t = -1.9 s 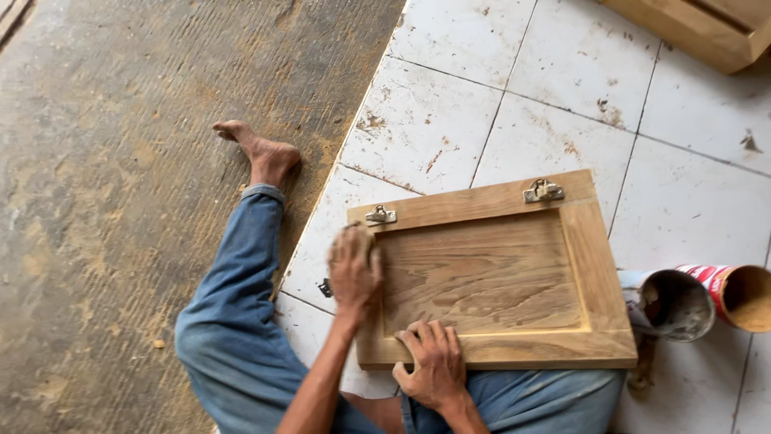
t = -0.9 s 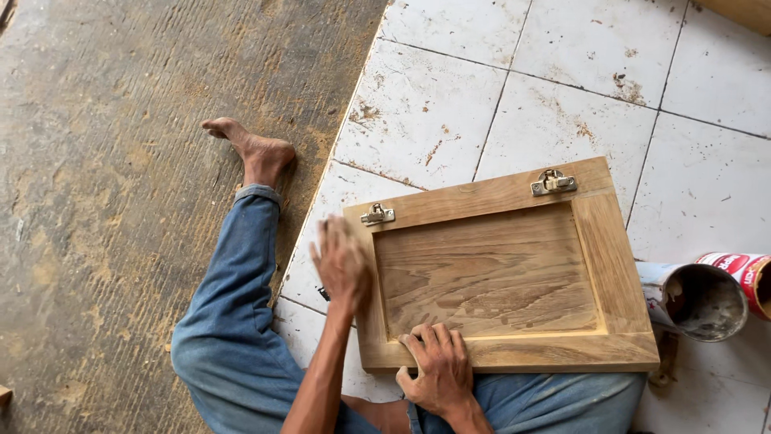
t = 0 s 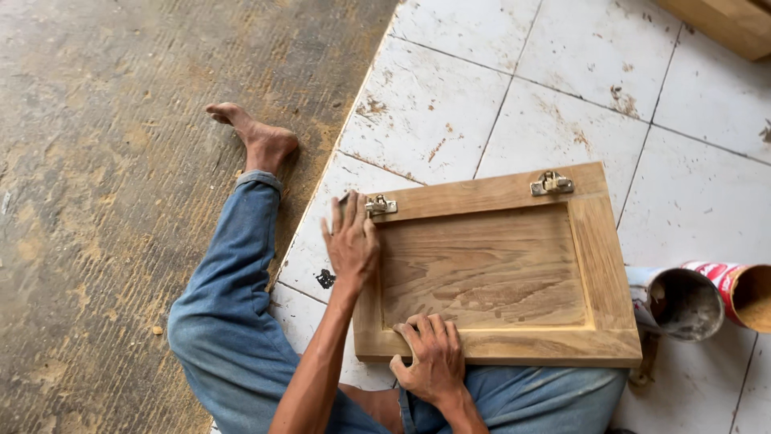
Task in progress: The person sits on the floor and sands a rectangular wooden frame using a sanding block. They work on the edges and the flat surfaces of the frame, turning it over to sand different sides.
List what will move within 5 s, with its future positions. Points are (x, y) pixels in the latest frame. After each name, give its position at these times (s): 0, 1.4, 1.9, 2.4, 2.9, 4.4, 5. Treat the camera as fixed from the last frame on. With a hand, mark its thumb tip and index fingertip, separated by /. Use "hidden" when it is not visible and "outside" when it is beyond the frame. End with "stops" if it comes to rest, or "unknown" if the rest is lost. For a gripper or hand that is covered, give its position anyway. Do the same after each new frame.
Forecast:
folded piece of sandpaper: (347, 199) (409, 309) (417, 319) (425, 327) (386, 300) (376, 251) (381, 269)
left hand: (370, 225)/(357, 198) (407, 348)/(421, 342) (377, 327)/(392, 294) (267, 174)/(260, 172) (364, 282)/(362, 287) stops
right hand: (400, 362)/(399, 335) (429, 330)/(422, 308) (439, 330)/(434, 310) (451, 340)/(426, 313) (360, 332)/(379, 325) (376, 291)/(372, 260) (384, 304)/(378, 277)

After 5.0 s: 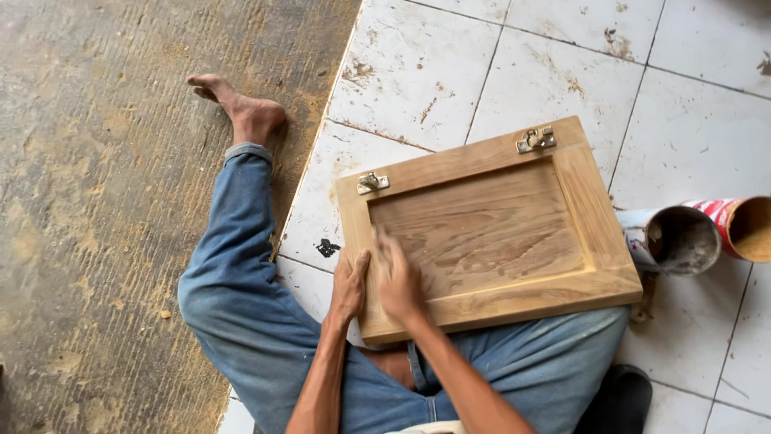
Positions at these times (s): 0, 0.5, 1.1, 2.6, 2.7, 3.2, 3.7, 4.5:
folded piece of sandpaper: (379, 236) (378, 212) (379, 238) (374, 214) (373, 207) (378, 247) (376, 225) (373, 211)
right hand: (385, 270)/(378, 244) (375, 244)/(373, 218) (382, 277)/(377, 251) (374, 244)/(373, 221) (371, 235)/(373, 211) (376, 267)/(377, 240) (378, 252)/(375, 226) (370, 244)/(372, 222)

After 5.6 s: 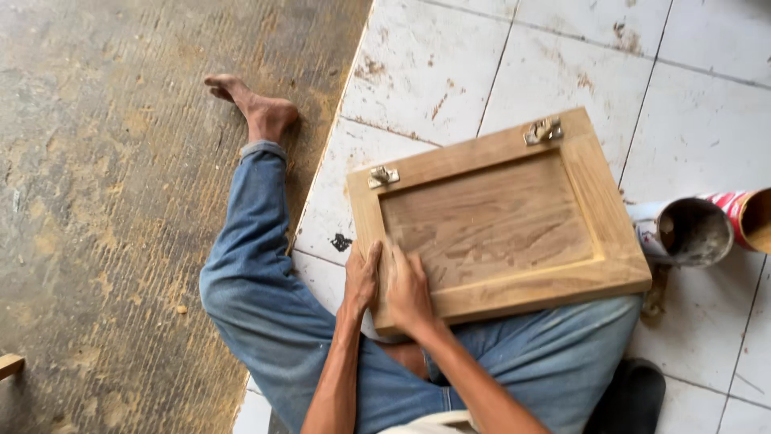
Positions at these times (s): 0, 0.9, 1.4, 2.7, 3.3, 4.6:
wooden cabinet door frame with hinges: (492, 222) (493, 215) (493, 220) (492, 221) (425, 142) (479, 185)
folded piece of sandpaper: (392, 251) (386, 207) (399, 259) (502, 333) (447, 239) (465, 241)
left hand: (378, 241)/(376, 248) (377, 241)/(375, 248) (378, 241)/(377, 249) (386, 201)/(385, 205) (319, 192)/(296, 201) (284, 251)/(282, 231)
right hand: (394, 259)/(390, 238) (388, 236)/(385, 211) (406, 273)/(402, 248) (519, 310)/(506, 311) (453, 225)/(446, 236) (660, 282)/(693, 280)

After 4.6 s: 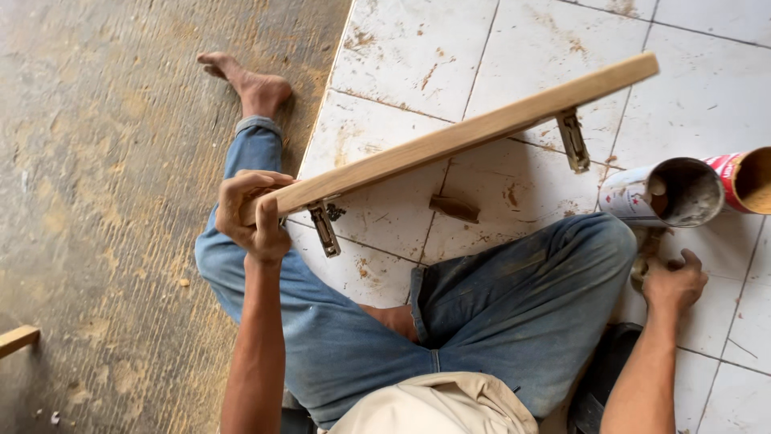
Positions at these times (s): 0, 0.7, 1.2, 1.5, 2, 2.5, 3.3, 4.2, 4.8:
wooden cabinet door frame with hinges: (458, 139) (440, 118) (439, 128) (441, 130) (441, 133) (442, 132) (437, 130) (446, 138) (448, 144)
scraper with a pale handle: (644, 259) (668, 329) (354, 217) (338, 202) (352, 211) (361, 218) (366, 218) (350, 216) (367, 214)
left hand: (266, 203)/(266, 187) (250, 173)/(269, 193) (239, 171)/(253, 192) (238, 154)/(254, 172) (248, 151)/(255, 153) (242, 152)/(257, 160) (242, 168)/(254, 183) (248, 178)/(259, 187) (245, 182)/(261, 197)
right hand: (653, 251)/(687, 248) (677, 324)/(678, 316) (370, 239)/(354, 214) (355, 223)/(341, 192) (370, 236)/(357, 206) (377, 241)/(364, 219) (382, 246)/(374, 224) (374, 258)/(358, 216) (397, 246)/(370, 217)

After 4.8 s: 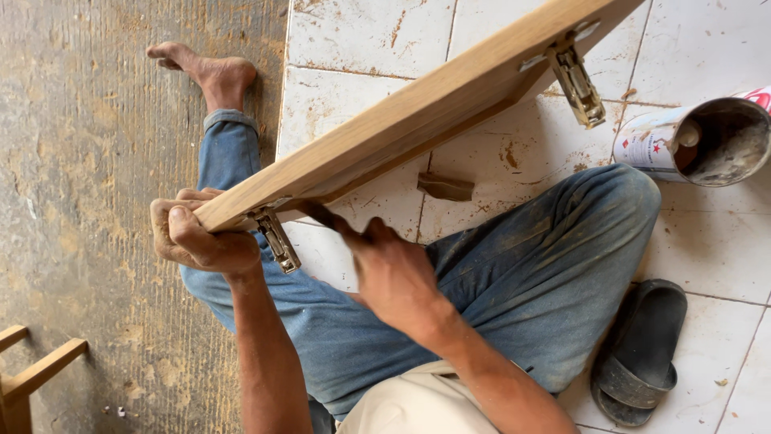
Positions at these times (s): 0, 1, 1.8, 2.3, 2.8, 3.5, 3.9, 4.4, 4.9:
wooden cabinet door frame with hinges: (410, 123) (395, 127) (411, 141) (404, 141) (409, 138) (413, 132) (410, 136) stops
scraper with a pale handle: (328, 221) (328, 220) (422, 220) (426, 210) (381, 232) (371, 236) (370, 236) (368, 243) (367, 245)
left hand: (176, 216)/(203, 226) (174, 217)/(195, 243) (214, 259)/(243, 261) (223, 262)/(249, 258) (217, 264)/(247, 257) (213, 267)/(250, 258) (214, 273)/(250, 264) stops
right hand: (361, 257)/(328, 227) (352, 243)/(330, 222) (417, 232)/(404, 220) (427, 200)/(418, 204) (382, 239)/(383, 238) (374, 245)/(370, 241) (370, 244)/(368, 241) (368, 237)/(363, 238) (369, 233)/(366, 241)

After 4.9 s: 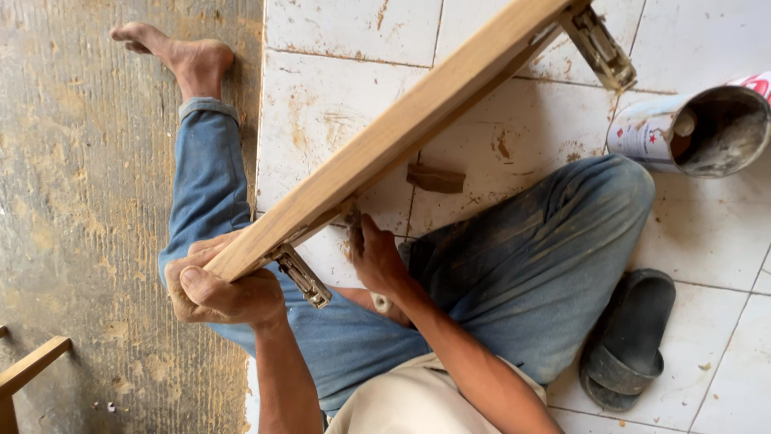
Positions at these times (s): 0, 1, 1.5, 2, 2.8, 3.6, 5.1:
wooden cabinet door frame with hinges: (400, 130) (405, 127) (409, 117) (411, 125) (417, 123) (408, 123) (420, 125)

